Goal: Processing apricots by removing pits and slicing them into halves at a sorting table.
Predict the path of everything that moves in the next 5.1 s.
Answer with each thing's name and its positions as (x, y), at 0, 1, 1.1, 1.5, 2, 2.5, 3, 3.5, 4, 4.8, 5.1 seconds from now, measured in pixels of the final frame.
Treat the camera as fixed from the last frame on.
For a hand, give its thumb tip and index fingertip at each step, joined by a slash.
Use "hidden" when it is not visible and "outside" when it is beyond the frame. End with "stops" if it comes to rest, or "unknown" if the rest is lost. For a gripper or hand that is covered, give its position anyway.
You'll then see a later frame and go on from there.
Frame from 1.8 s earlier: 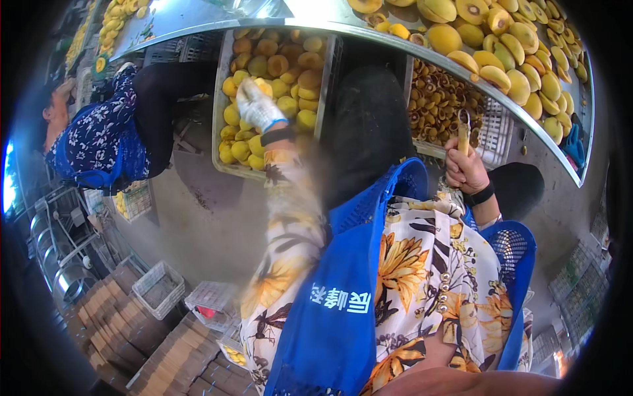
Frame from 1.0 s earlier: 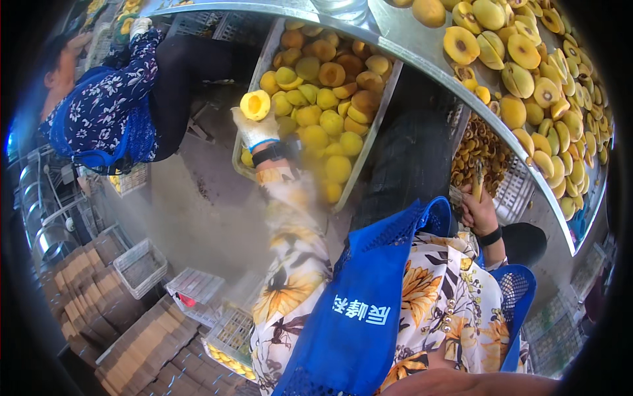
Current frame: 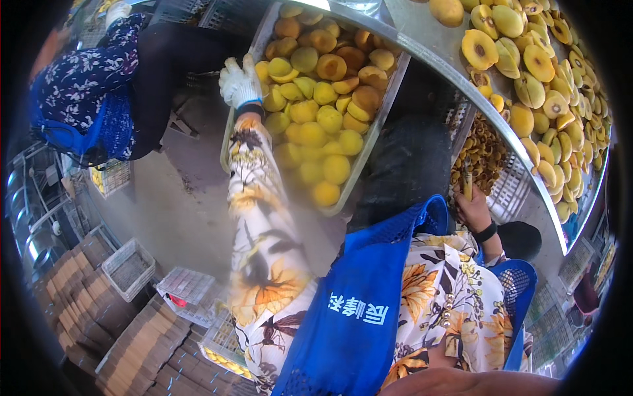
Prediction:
wooden-handled pitting knife: (468, 183) (468, 183) (468, 184) (463, 183) (464, 184) (465, 184) (465, 185) (462, 155) (500, 163) (485, 165) (477, 159)
orange apricot half with a dark spot: (331, 67) (331, 67) (331, 67) (331, 67) (331, 67) (340, 81) (360, 98) (467, 154) (486, 172) (481, 184) (461, 160)
left hand: (256, 55)/(238, 60) (300, 87)/(295, 84) (306, 94)/(301, 91) (352, 125)/(346, 120) (340, 83)/(334, 70) (323, 69)/(320, 62) (339, 91)/(340, 82) (439, 139)/(438, 122) (460, 152)/(459, 134) (467, 159)/(470, 154) (445, 149)/(439, 133)
right hand: (457, 189)/(459, 191) (458, 188)/(464, 185) (458, 188)/(464, 186) (455, 188)/(461, 187) (456, 188)/(460, 187) (456, 188)/(461, 185) (457, 190)/(462, 183) (452, 163)/(463, 146) (482, 170)/(480, 167) (476, 176)/(471, 159) (465, 169)/(464, 157)

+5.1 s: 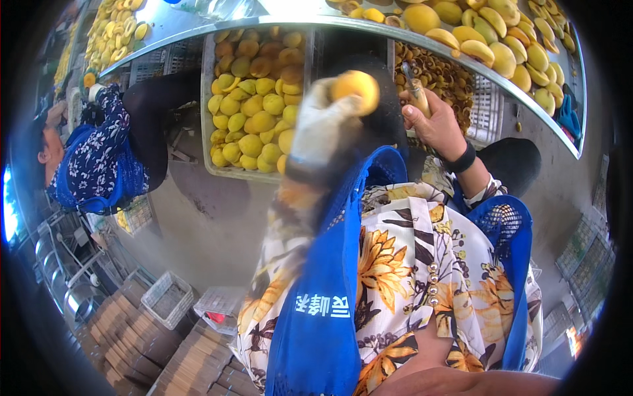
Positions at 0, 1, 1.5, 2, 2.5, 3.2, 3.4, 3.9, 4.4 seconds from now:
wooden-handled pitting knife: (416, 91) (403, 106) (403, 110) (403, 111) (398, 113) (404, 114) (410, 108) (404, 114) (427, 122)
orange apricot half with a dark spot: (355, 93) (236, 177) (238, 169) (233, 171) hidden hidden hidden hidden hidden
left hand: (356, 94)/(351, 82) (233, 173)/(231, 166) (247, 168)/(231, 159) (231, 168)/(225, 173) (223, 165)/(224, 168) (217, 144)/(200, 153) (220, 144)/(202, 155) (213, 148)/(195, 162) (193, 95)/(180, 104)
right hand: (403, 107)/(403, 96) (388, 118)/(389, 112) (388, 122)/(390, 114) (388, 124)/(390, 115) (383, 124)/(385, 115) (388, 123)/(395, 120) (394, 120)/(400, 120) (391, 124)/(394, 116) (414, 131)/(419, 123)

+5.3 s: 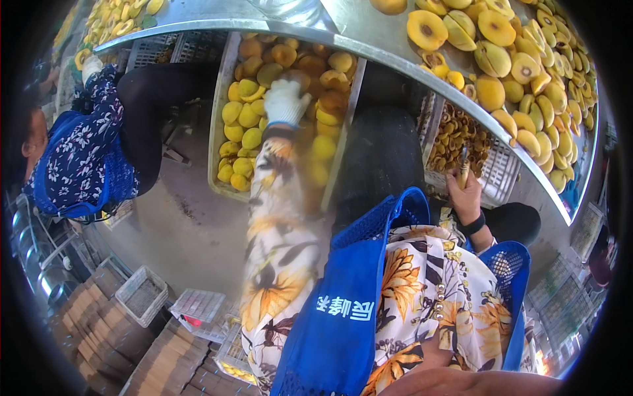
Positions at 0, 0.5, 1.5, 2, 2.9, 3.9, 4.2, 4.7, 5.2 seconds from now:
wooden-handled pitting knife: (464, 170) (460, 171) (455, 169) (451, 171) (452, 169) (449, 167) (445, 171) (456, 176) (454, 177)
left hand: (305, 95)/(294, 82) (296, 89)/(285, 92) (350, 72)/(322, 66) (305, 61)/(280, 68) (330, 58)/(316, 67) (349, 70)/(324, 51) (345, 71)/(321, 53) (460, 71)/(452, 52) (471, 67)/(461, 59)
right hand: (451, 173)/(453, 172) (448, 173)/(450, 171) (442, 173)/(446, 168) (439, 175)/(444, 168) (438, 173)/(443, 164) (436, 171)/(441, 168) (436, 174)/(440, 164) (449, 179)/(454, 170) (449, 182)/(455, 174)

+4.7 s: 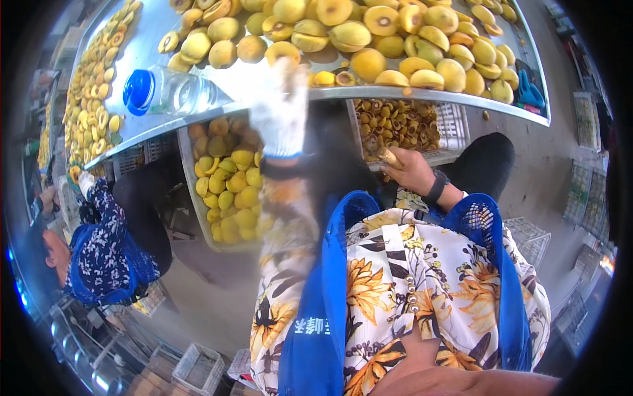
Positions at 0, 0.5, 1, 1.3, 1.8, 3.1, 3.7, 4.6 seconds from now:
wooden-handled pitting knife: (390, 157) (392, 159) (399, 116) (381, 114) (383, 122) (413, 153) (421, 157) (414, 146)
yellow apricot half: (368, 64) (358, 63) (344, 62) (373, 100) (383, 98) (204, 142) hidden hidden
left hand: (302, 72)/(290, 60) (360, 47)/(350, 45) (335, 59)/(332, 34) (351, 75)/(365, 71) (367, 81)/(365, 70) (181, 138)/(198, 128) (236, 146)/(236, 139) (364, 56)/(361, 45)
right hand: (384, 165)/(386, 153) (388, 166)/(392, 155) (391, 129)/(399, 110) (379, 129)/(387, 111) (378, 135)/(389, 124) (405, 161)/(407, 163) (408, 167)/(413, 170) (402, 153)/(404, 148)

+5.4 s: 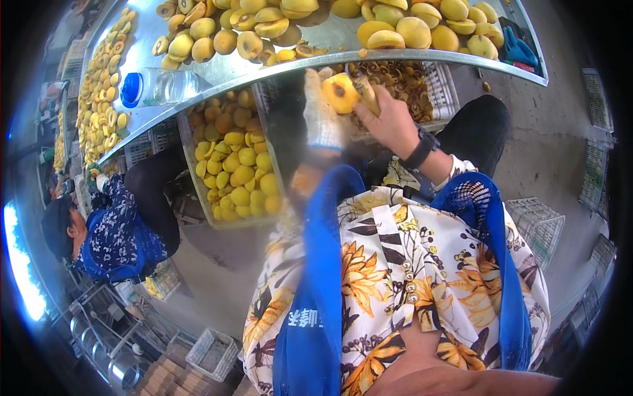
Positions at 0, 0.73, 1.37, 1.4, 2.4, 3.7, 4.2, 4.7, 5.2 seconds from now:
wooden-handled pitting knife: (367, 94) (353, 123) (355, 115) (356, 116) (384, 105) (411, 71) (366, 85) (366, 101) (348, 108)
orange apricot half: (339, 93) (340, 106) (347, 95) (347, 96) hidden hidden hidden hidden hidden
yellow apricot half: (386, 41) (386, 41) (386, 41) (386, 41) (386, 41) (371, 39) (345, 67) (358, 77) (349, 89)
left hand: (304, 70)/(332, 67) (320, 56)/(351, 87) (324, 69)/(335, 74) (326, 67)/(339, 74) (253, 147)/(243, 141) (378, 28)/(369, 22) (313, 45)/(330, 46) (345, 44)/(355, 58) (334, 63)/(344, 68)
right hand: (355, 106)/(367, 93) (350, 133)/(361, 127) (350, 137)/(355, 136) (351, 138)/(355, 137) (380, 122)/(375, 124) (395, 93)/(401, 68) (359, 96)/(373, 82) (359, 113)/(370, 101) (350, 128)/(346, 129)

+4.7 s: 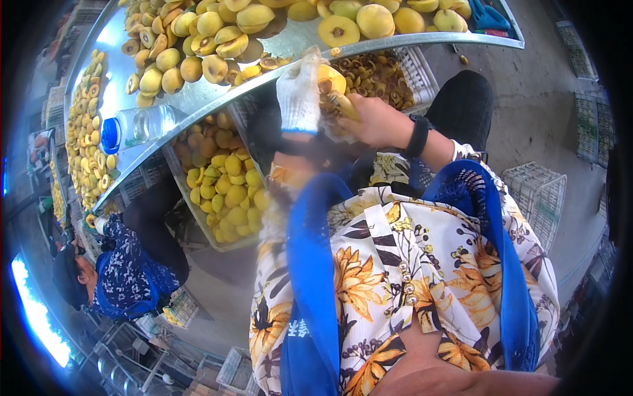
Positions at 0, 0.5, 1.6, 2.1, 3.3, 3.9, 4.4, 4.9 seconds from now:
wooden-handled pitting knife: (343, 105) (325, 116) (380, 135) (369, 136) (387, 106) (389, 111) (366, 56) (342, 95)
yellow apricot half: (329, 82) (324, 96) hidden hidden hidden hidden hidden hidden
pale yellow apricot half: (338, 31) (338, 31) (338, 31) (338, 31) (338, 31) (338, 31) (319, 40) (319, 76)
left hand: (310, 50)/(323, 62) (303, 72)/(314, 75) (244, 141)/(236, 130) (230, 110)/(210, 110) (257, 120)/(246, 119) (323, 32)/(308, 18) (318, 39)/(302, 34) (289, 66)/(306, 59)
right hand: (337, 118)/(347, 103) (330, 136)/(326, 137) (377, 143)/(380, 131) (368, 148)/(368, 130) (382, 116)/(382, 99) (380, 119)/(381, 110) (354, 67)/(365, 40) (337, 114)/(348, 95)

